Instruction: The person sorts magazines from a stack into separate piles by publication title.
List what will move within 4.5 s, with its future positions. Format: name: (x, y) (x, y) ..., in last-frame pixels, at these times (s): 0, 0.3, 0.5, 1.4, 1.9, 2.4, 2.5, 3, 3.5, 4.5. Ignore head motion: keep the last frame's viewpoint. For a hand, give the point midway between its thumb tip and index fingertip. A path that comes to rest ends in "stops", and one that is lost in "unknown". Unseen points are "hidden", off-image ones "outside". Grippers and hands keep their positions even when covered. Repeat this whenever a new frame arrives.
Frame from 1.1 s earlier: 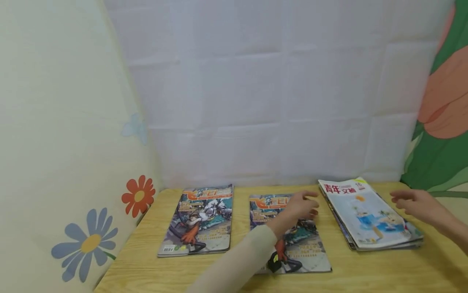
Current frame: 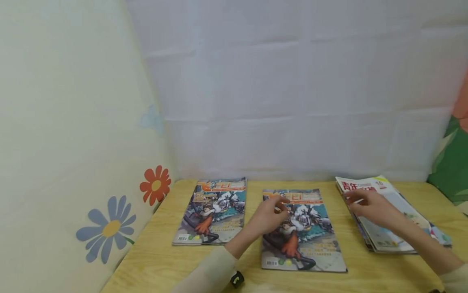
FEI comic magazine with orange title: (299, 227) (299, 227) (299, 227) (298, 226) (300, 224) (296, 220) (294, 219) (276, 210) (252, 204) hidden
left hand: (273, 205) (261, 204) (256, 202) (249, 206) (253, 211) (249, 205) (246, 204) (229, 199) (208, 193) unknown
right hand: (328, 200) (316, 202) (309, 206) (309, 223) (310, 217) (310, 202) (308, 202) (293, 199) (270, 197) unknown

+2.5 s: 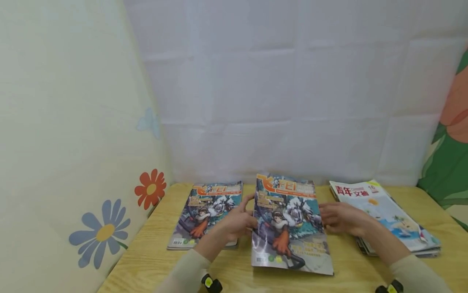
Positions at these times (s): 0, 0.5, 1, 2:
FEI comic magazine with orange title: (289, 222) (272, 213) (248, 207) hidden
left hand: (242, 207) (224, 202) (204, 196) unknown
right hand: (302, 205) (288, 202) (265, 200) unknown

